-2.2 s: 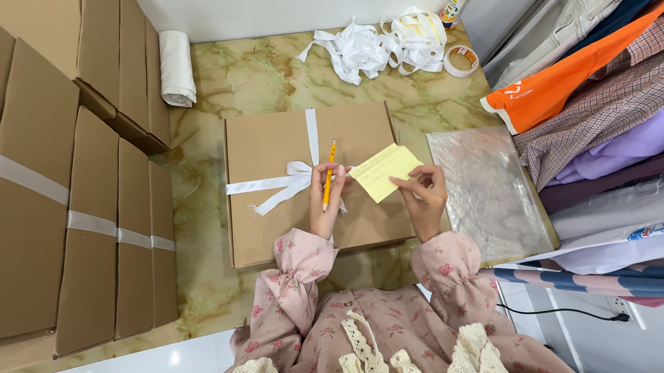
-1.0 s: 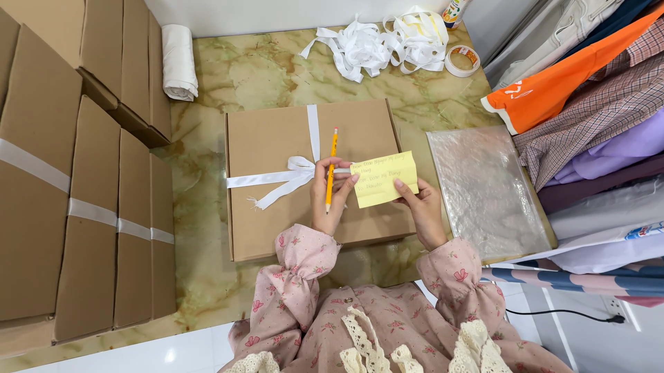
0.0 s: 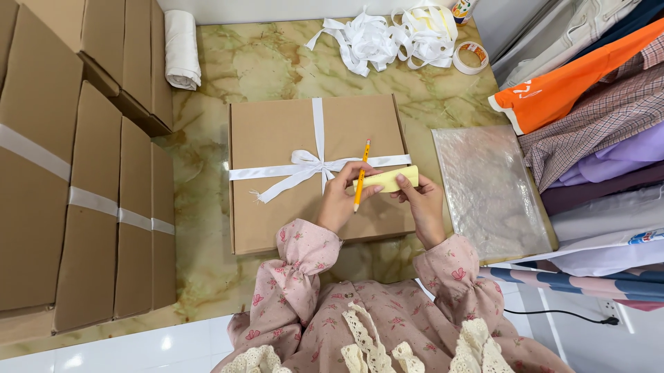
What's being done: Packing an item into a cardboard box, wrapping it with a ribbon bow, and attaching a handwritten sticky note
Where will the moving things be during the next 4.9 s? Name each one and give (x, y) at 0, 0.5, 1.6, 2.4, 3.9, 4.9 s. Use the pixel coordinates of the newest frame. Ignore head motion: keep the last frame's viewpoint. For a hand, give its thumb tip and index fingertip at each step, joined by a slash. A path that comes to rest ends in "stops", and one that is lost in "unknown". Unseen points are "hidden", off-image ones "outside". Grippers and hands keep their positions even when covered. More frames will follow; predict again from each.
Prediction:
yellow sticky note: (385, 180) (381, 178) (381, 185) (382, 183) (377, 191) (389, 205)
yellow pencil: (362, 176) (352, 172) (348, 173) (347, 173) (351, 170) (443, 187)
left hand: (382, 189)/(373, 168) (369, 177)/(360, 165) (365, 175)/(355, 167) (365, 174)/(357, 168) (354, 171)/(360, 165) (369, 195)/(380, 189)
right hand: (399, 175)/(397, 177) (404, 169)/(397, 183) (397, 170)/(413, 182) (401, 172)/(415, 163) (403, 171)/(395, 159) (426, 174)/(419, 184)

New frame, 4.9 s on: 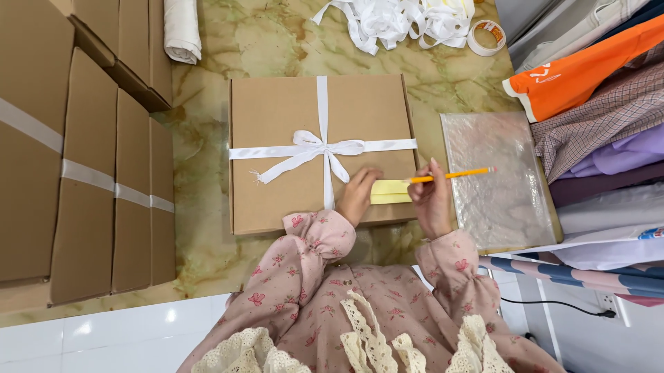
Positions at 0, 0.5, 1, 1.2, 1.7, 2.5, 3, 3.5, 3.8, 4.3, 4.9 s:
yellow pencil: (449, 175) (434, 188) (437, 190) (448, 176) (420, 191) (414, 181) (413, 183) (416, 182) stops
left hand: (373, 180)/(384, 175) (366, 207)/(371, 196) (370, 212)/(371, 195) (370, 209)/(371, 195) stops
right hand: (433, 161)/(425, 171) (397, 168)/(395, 175) (401, 170)/(403, 173) (417, 159)/(418, 169) (372, 170)/(381, 181) (375, 175)/(381, 185) (374, 174)/(380, 186) (378, 173)/(384, 185) (377, 175)/(384, 186) (378, 177)/(385, 186) (382, 177)/(388, 186)

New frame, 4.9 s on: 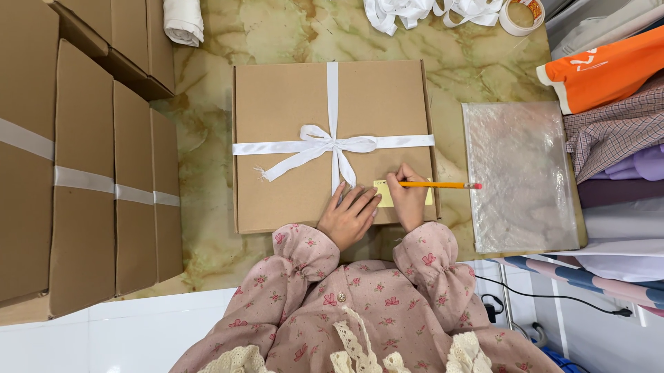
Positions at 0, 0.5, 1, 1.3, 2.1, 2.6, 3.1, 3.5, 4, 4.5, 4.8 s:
yellow pencil: (434, 184) (459, 183) (453, 187) (443, 199) (442, 196) (445, 189) (448, 186) (451, 188) (450, 179) (454, 174) (441, 182)
left hand: (374, 211)/(378, 198) (373, 210)/(379, 198) (372, 210)/(380, 196) (388, 216)/(397, 196) (392, 216)/(396, 199) stops
right hand: (393, 176)/(399, 186) (407, 165)/(418, 176) (404, 169)/(411, 182) (394, 169)/(404, 179) (398, 173)/(406, 183) (399, 171)/(407, 181) (398, 170)/(406, 182) (394, 171)/(405, 180) (397, 167)/(404, 177) (404, 170)/(411, 180) (396, 173)/(404, 183)

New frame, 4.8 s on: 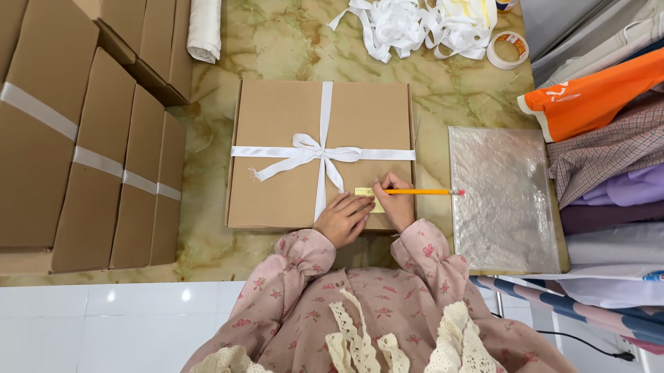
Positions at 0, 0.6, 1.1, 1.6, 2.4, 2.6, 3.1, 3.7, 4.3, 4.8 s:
yellow pencil: (417, 192) (411, 191) (413, 192) (416, 190) (420, 189) (418, 190) (420, 190) (420, 192) (434, 195) (429, 198)
right hand: (376, 181)/(383, 190) (371, 179)/(378, 190) (374, 181)/(381, 190) (378, 181)/(385, 192) (381, 182)/(388, 191) (379, 182)/(386, 192) (383, 183)/(388, 192) (384, 184)/(389, 193) (398, 180)/(401, 188) (389, 181)/(394, 192)

